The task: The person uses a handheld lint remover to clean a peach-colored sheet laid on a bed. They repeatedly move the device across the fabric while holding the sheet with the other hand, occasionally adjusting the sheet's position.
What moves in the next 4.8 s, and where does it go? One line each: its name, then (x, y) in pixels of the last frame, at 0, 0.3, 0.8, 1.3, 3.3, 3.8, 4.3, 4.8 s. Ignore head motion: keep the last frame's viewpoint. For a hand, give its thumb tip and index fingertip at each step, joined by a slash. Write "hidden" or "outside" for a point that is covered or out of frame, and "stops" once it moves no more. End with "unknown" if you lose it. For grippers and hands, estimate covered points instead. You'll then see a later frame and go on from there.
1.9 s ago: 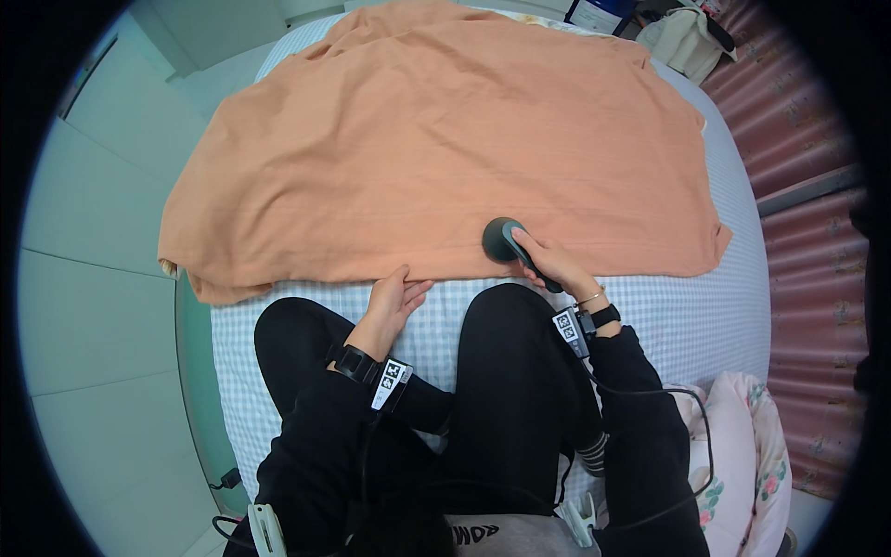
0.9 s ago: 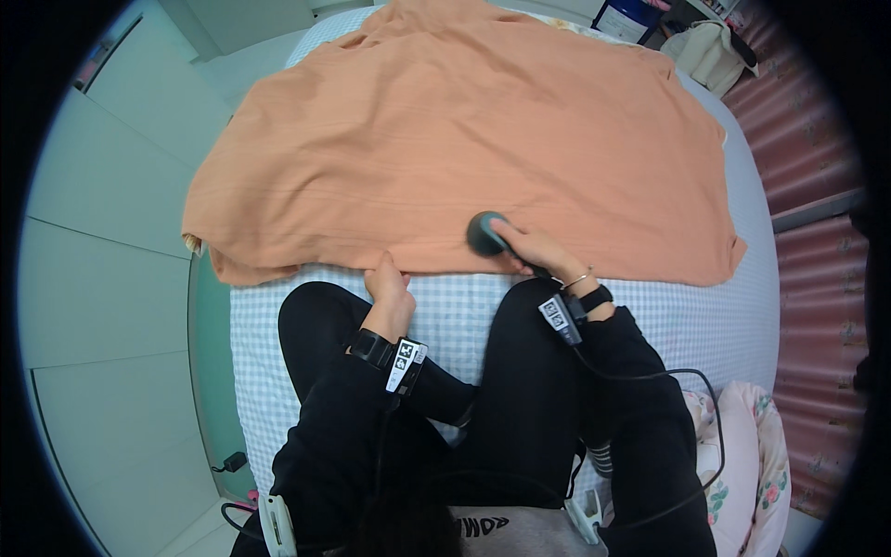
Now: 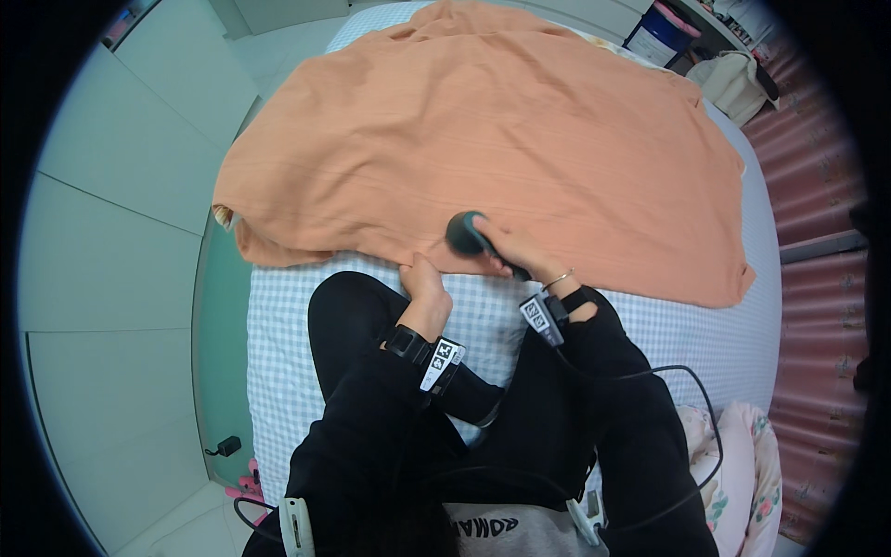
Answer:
dark green lint remover: (473, 238) (469, 234) (471, 181) (459, 213) (577, 212) (583, 222) (563, 233) (600, 245)
peach-colored sheet: (480, 153) (478, 153) (482, 155) (483, 153) (501, 154) stops
left hand: (417, 250)/(418, 248) (417, 253)/(418, 252) (417, 256)/(419, 251) (440, 269)/(446, 271) (409, 182)/(411, 178) stops
right hand: (477, 219)/(490, 256) (470, 216)/(481, 252) (471, 160)/(478, 195) (459, 197)/(468, 232) (587, 195)/(577, 231) (593, 212)/(584, 243) (577, 225)/(569, 258) (613, 234)/(601, 264)

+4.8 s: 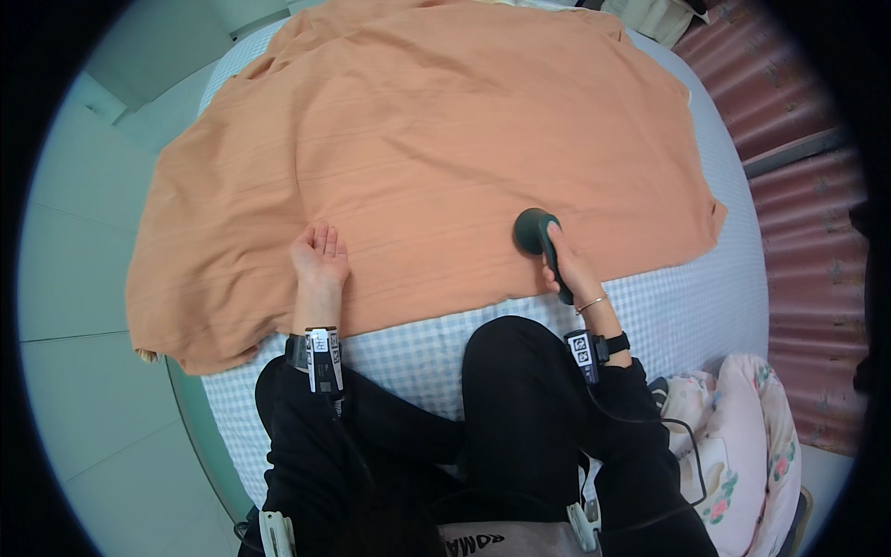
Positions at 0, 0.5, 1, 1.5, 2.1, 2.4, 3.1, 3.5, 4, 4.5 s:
dark green lint remover: (540, 240) (442, 189) (397, 196) (456, 185) (367, 181) (425, 163) (440, 163) (427, 161) (471, 153) (425, 188)
left hand: (306, 230)/(314, 224) (307, 236)/(315, 227) (308, 236)/(317, 226) (329, 202)/(343, 195) (308, 199)/(315, 188) (309, 200)/(317, 188) (309, 197)/(317, 187) stops
right hand: (553, 224)/(546, 261) (445, 168)/(451, 207) (400, 177)/(409, 217) (467, 165)/(468, 204) (368, 172)/(379, 207) (424, 151)/(435, 192) (448, 147)/(453, 186) (430, 149)/(436, 184) (475, 137)/(476, 175) (429, 176)/(437, 216)

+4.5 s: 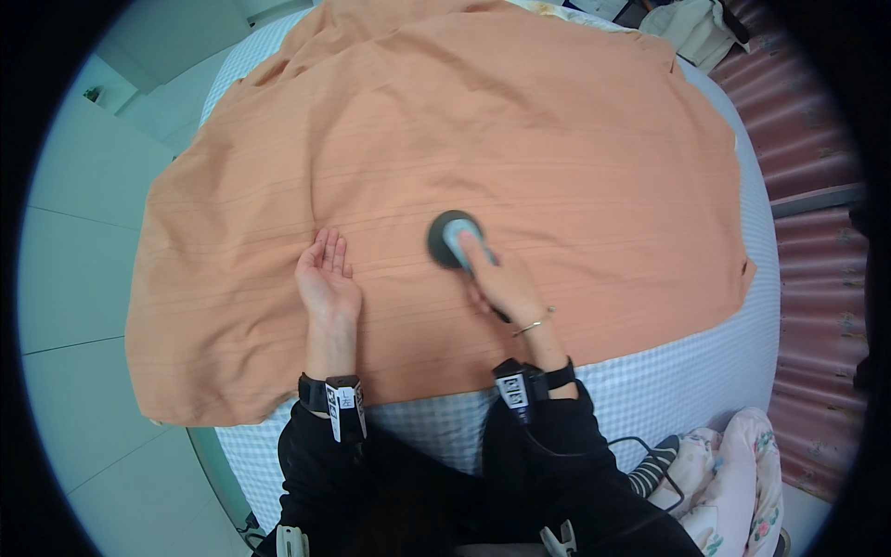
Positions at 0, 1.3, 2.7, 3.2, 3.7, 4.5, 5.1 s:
dark green lint remover: (459, 248) (560, 227) (589, 260) (520, 294) (595, 296) (607, 322) (627, 320)
left hand: (316, 243)/(327, 228) (367, 243)/(392, 232) (363, 240)/(389, 232) (362, 239)/(384, 230) (360, 237)/(384, 230) stops
right hand: (467, 237)/(471, 279) (571, 212)/(562, 254) (602, 244)/(588, 283) (534, 285)/(528, 321) (608, 286)/(592, 320) (621, 311)/(604, 343) (641, 310)/(620, 341)

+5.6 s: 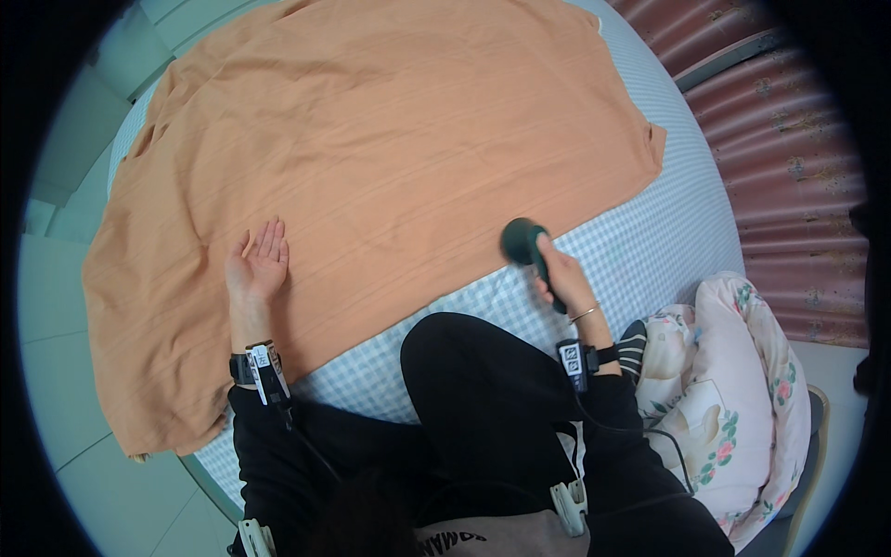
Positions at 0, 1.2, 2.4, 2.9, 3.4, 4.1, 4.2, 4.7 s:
dark green lint remover: (529, 249) (474, 277) (578, 242) (579, 242) (554, 234) (618, 253) (629, 266) (663, 274)
peach-colored sheet: (362, 156) (362, 156) (362, 156) (365, 146) (362, 149) (368, 136) stops
right hand: (540, 237)/(533, 272) (485, 265)/(482, 297) (574, 216)/(562, 251) (573, 210)/(558, 241) (548, 201)/(533, 235) (606, 236)/(592, 257) (617, 251)/(609, 267) (617, 249)/(630, 258)

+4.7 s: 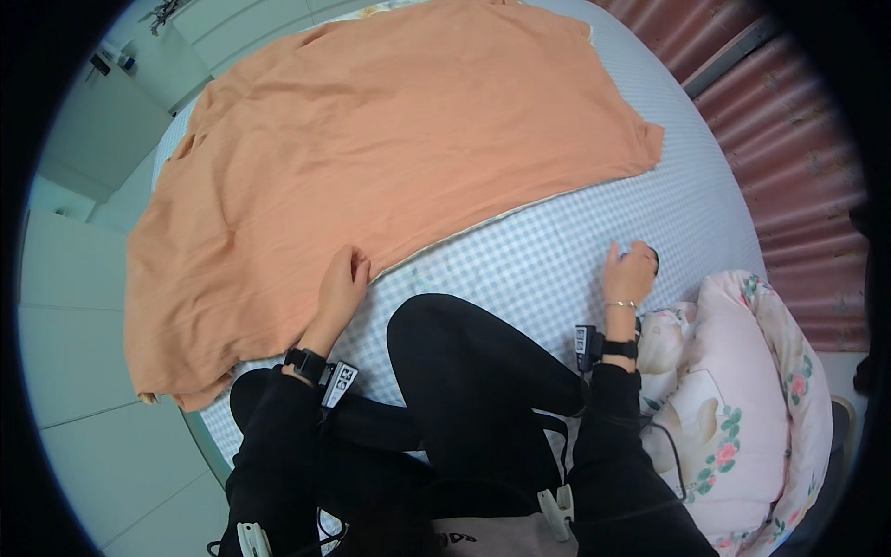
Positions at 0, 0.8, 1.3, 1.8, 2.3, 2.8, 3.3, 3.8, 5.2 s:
peach-colored sheet: (381, 150) (392, 144) (387, 163) (384, 166) (376, 175) (376, 177) (376, 181) (375, 183) (405, 161)
left hand: (365, 261)/(362, 263) (357, 233)/(353, 232) (373, 251)/(363, 228) (381, 285)/(379, 268) (356, 246)/(353, 243) (342, 225)/(339, 222) (322, 215)/(314, 200) (315, 208)/(311, 206) (295, 173)/(290, 167)
right hand: (611, 245)/(626, 255) (566, 194)/(555, 203) (574, 198)/(571, 219) (561, 188)/(567, 191) (523, 195)/(522, 190) (524, 165)/(526, 161) (518, 154)/(520, 149) (514, 137)/(513, 134) (567, 116)/(568, 108)

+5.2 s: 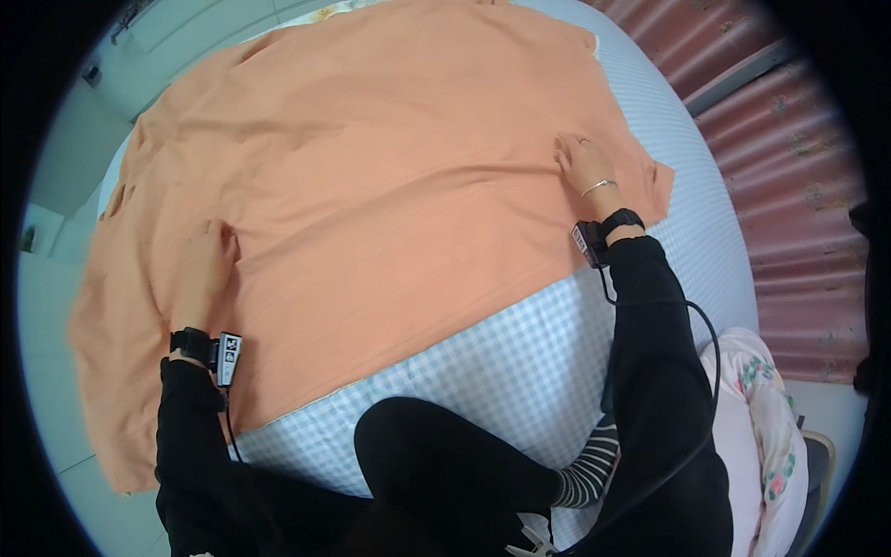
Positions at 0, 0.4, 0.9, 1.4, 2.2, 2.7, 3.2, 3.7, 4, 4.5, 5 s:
dark green lint remover: (633, 358) (633, 358) (633, 358) (633, 358) (633, 358) (633, 358) (633, 356) (636, 350) (664, 376) (513, 394) (350, 383)
peach-colored sheet: (365, 195) (353, 194) (354, 196) (373, 199) (347, 205) (325, 229) (333, 195) stops
left hand: (227, 236)/(222, 227) (217, 227)/(214, 225) (211, 203)/(207, 204) (257, 330)/(245, 302) (284, 406)/(284, 375) (277, 419)/(285, 386) (302, 408)/(297, 382) (281, 347)/(299, 342) (258, 334)/(274, 330) (246, 329)/(261, 322) (230, 326)/(243, 318)
right hand: (564, 151)/(565, 140) (545, 122)/(547, 118) (539, 111)/(542, 99) (650, 199)/(646, 220) (641, 205)/(654, 194) (646, 198)/(659, 186) (627, 330)/(644, 342) (621, 327)/(627, 347) (674, 349)/(646, 343) (599, 333)/(552, 351) (398, 325)/(414, 359)

